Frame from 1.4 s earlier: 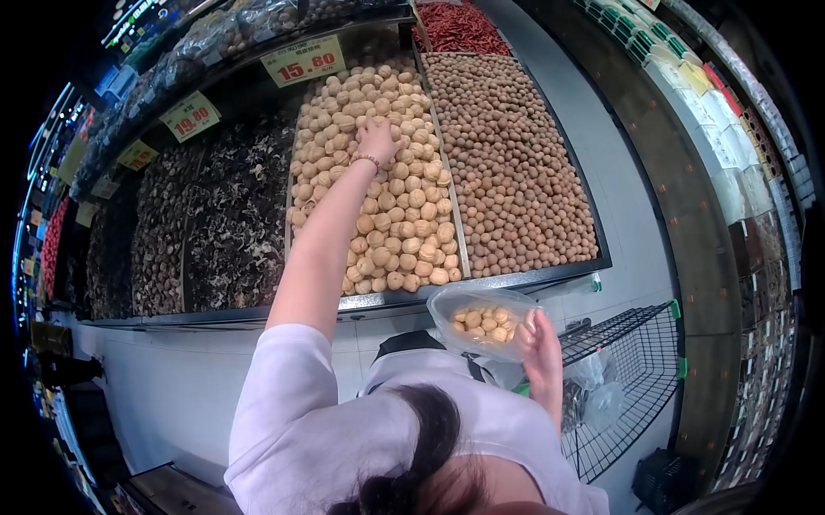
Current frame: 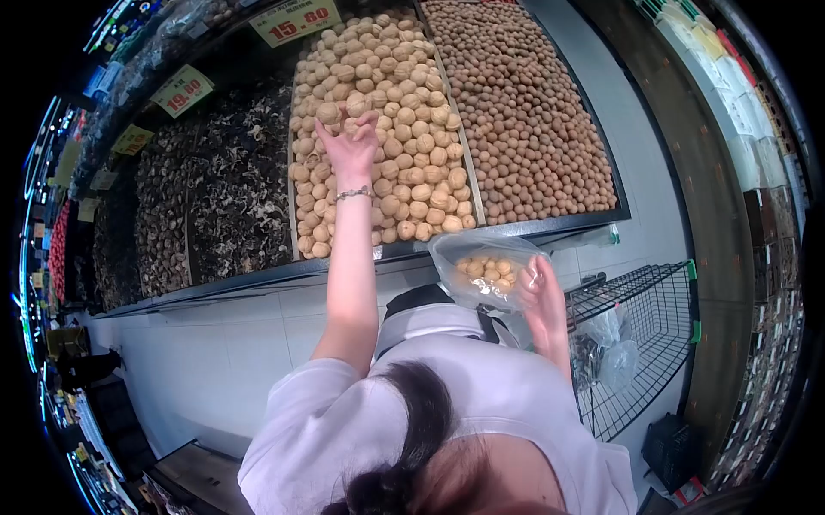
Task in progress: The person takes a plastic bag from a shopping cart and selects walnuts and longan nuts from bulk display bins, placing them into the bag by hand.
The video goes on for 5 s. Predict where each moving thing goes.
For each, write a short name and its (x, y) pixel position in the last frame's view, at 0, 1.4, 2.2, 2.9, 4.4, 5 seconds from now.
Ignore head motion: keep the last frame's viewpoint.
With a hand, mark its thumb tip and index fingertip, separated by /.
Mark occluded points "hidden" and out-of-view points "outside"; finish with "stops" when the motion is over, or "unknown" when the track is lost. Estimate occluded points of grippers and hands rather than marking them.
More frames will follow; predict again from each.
clear plastic bag of walnuts: (487, 272) (490, 278) (488, 267) (487, 267) (490, 285) (547, 306)
left hand: (314, 118)/(353, 104) (422, 147)/(424, 127) (414, 105)/(399, 89) (370, 69)/(368, 72) (449, 286)/(443, 282) (588, 288)/(588, 220)
right hand: (541, 254)/(537, 274) (543, 267)/(541, 284) (542, 254)/(538, 274) (538, 250)/(535, 271) (546, 284)/(541, 296) (619, 330)/(610, 307)

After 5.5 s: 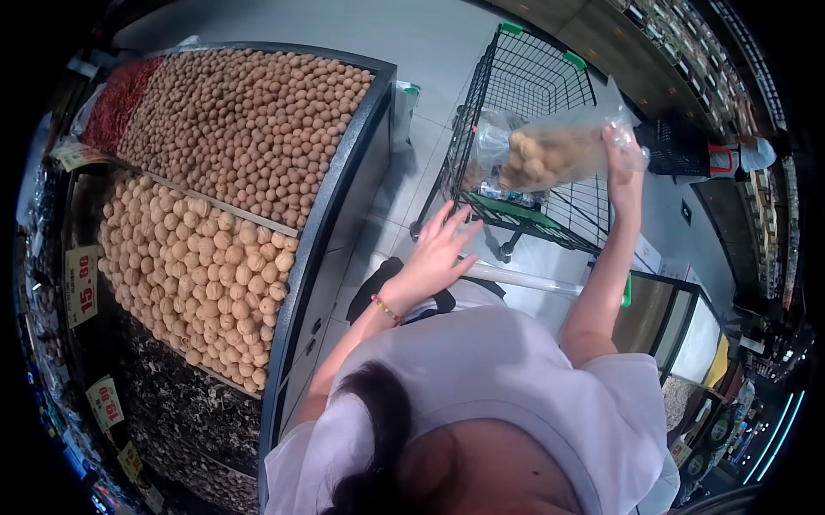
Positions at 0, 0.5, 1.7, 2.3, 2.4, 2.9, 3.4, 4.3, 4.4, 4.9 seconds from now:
clear plastic bag of walnuts: (548, 154) (515, 190) (514, 198) (514, 198) (514, 198) (514, 198) (514, 198) hidden hidden hidden
clear plastic bag of longans: (482, 165) (482, 165) (485, 168) (533, 183) (547, 221) (394, 480) outside (280, 511) (276, 508) (230, 490)
left hand: (474, 256)/(475, 223) (481, 256)/(475, 236) (493, 283)/(488, 256) (453, 284)/(451, 267) (449, 296)/(452, 285) (405, 413)/(427, 393) (313, 509)/(337, 502) (278, 478)/(299, 475) (274, 477)/(295, 475) (231, 460)/(253, 454)
right hand: (607, 133)/(601, 134) (540, 212)/(543, 210) (485, 173)/(486, 172) (558, 140)/(549, 149) (582, 159)/(564, 171) (429, 479)/(437, 462) (360, 463)/(356, 459) (293, 457)/(279, 448) (288, 455)/(275, 446) (289, 377)/(281, 367)

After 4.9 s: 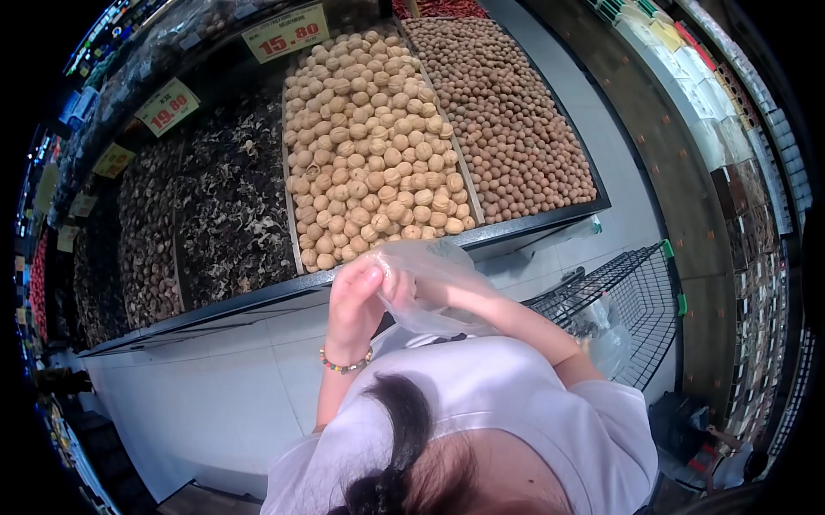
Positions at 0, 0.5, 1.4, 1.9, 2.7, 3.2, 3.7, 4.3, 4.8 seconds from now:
clear plastic bag of longans: (432, 286) (484, 241) (465, 227) (460, 230) (478, 239) (455, 247) (448, 231) (453, 250) (453, 241)
left hand: (373, 271)/(385, 294) (433, 220)/(441, 244) (398, 211)/(411, 232) (393, 213)/(405, 233) (460, 245)/(451, 273) (434, 230)/(437, 256) (420, 211)/(424, 237) (433, 219)/(436, 245) (405, 210)/(414, 234)
right hand: (401, 289)/(395, 276) (435, 259)/(429, 246) (512, 125)/(506, 128) (488, 126)/(489, 105) (423, 257)/(414, 254) (409, 264)/(398, 255) (420, 259)/(418, 245) (416, 281)/(409, 263) (454, 261)/(440, 250)

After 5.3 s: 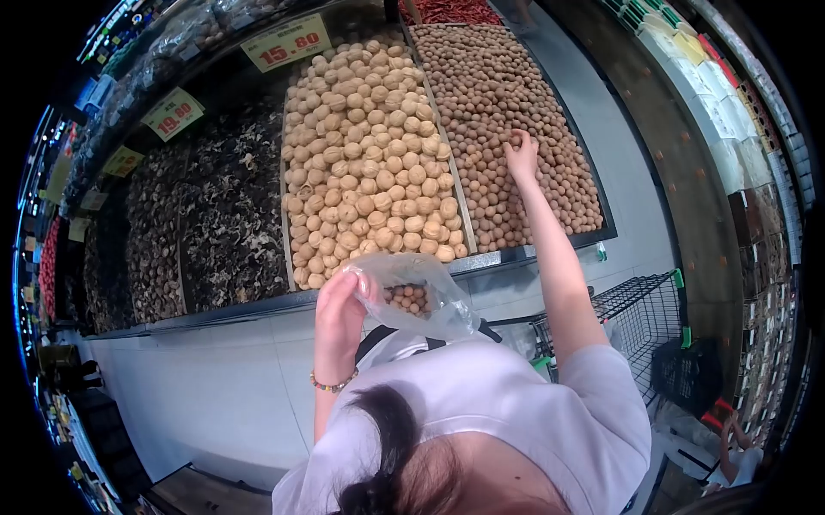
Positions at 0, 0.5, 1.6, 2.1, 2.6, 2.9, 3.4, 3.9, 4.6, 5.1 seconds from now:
clear plastic bag of longans: (411, 296) (422, 291) (403, 310) (392, 320) (378, 306) (381, 284) (401, 275) (390, 286) (357, 288) (318, 332)
handful of brown longans: hidden hidden hidden hidden hidden (392, 282) (442, 262) (489, 121) hidden hidden
left hand: (350, 272)/(360, 293) (361, 271)/(371, 290) (394, 325)/(399, 321) (398, 335)/(404, 327) (354, 301)/(358, 294) (339, 276)/(336, 281) (363, 261)/(366, 255) (332, 278)/(329, 283) (309, 284)/(312, 288) (342, 372)/(328, 364)
right hand: (505, 145)/(513, 133) (509, 164)/(504, 125) (391, 317)/(384, 302) (387, 320)/(382, 309) (373, 319)/(370, 316) (383, 292)/(386, 292) (424, 263)/(420, 266) (484, 129)/(487, 117) (433, 163)/(418, 163) (328, 330)/(330, 330)

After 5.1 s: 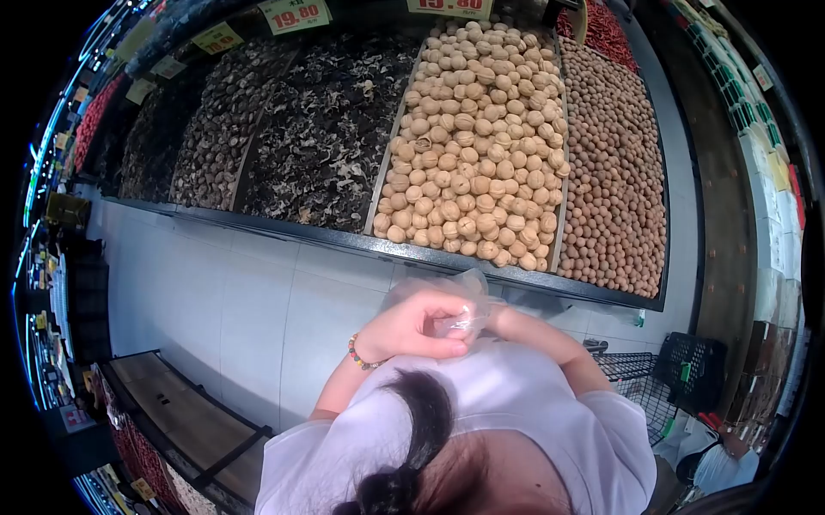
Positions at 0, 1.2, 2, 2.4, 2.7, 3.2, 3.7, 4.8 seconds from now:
clear plastic bag of longans: (454, 303) (500, 266) (501, 268) (469, 300) (474, 302) (478, 290) (496, 271) (533, 262)
handful of brown longans: hidden hidden hidden hidden hidden hidden (469, 273) (646, 182)
left hand: (470, 352)/(447, 338) (448, 240)/(441, 242) (466, 260)/(462, 260) (467, 355)/(450, 341) (474, 325)/(458, 315) (467, 283)/(478, 271) (469, 248)/(476, 237) (490, 236)/(486, 231)
right hand: (417, 293)/(414, 293) (619, 175)/(621, 169) (547, 266)/(530, 275) (431, 295)/(426, 291) (425, 299)/(420, 293) (428, 289)/(422, 283) (463, 282)/(460, 269) (643, 188)/(652, 173)

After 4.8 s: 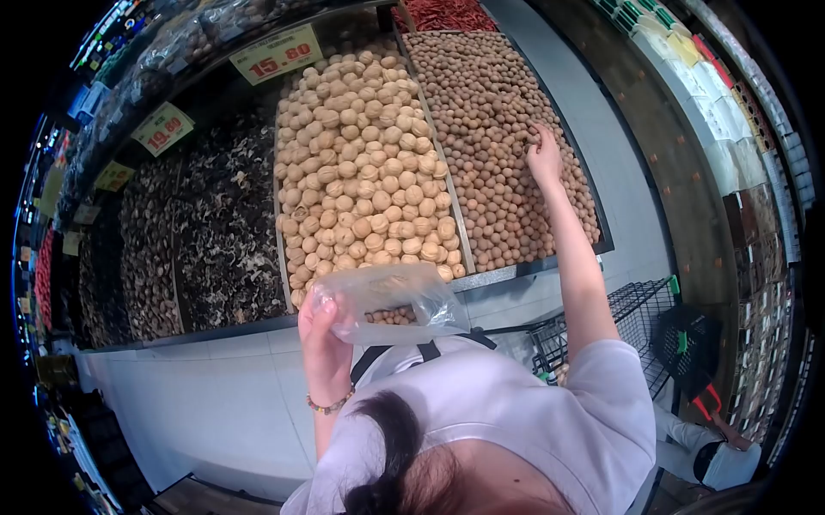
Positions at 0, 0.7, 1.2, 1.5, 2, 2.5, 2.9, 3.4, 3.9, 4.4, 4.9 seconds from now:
clear plastic bag of longans: (391, 305) (418, 302) (410, 331) (394, 321) (387, 299) (394, 306) (397, 307) (395, 313) (404, 342) (418, 355) (409, 331)
handful of brown longans: hidden hidden hidden hidden (440, 284) (510, 160) hidden hidden hidden hidden hidden
left hand: (331, 305)/(334, 297) (384, 329)/(384, 326) (398, 356)/(405, 343) (362, 318)/(376, 307) (341, 293)/(347, 283) (336, 300)/(343, 289) (344, 303)/(356, 285) (357, 320)/(370, 305) (407, 389)/(401, 376) (407, 365)/(424, 344) (361, 317)/(364, 317)
right hand: (530, 144)/(535, 124) (391, 331)/(392, 329) (381, 338)/(380, 333) (374, 328)/(371, 321) (431, 309)/(417, 299) (499, 179)/(504, 150) (486, 180)/(492, 153) (434, 305)/(422, 308) unknown

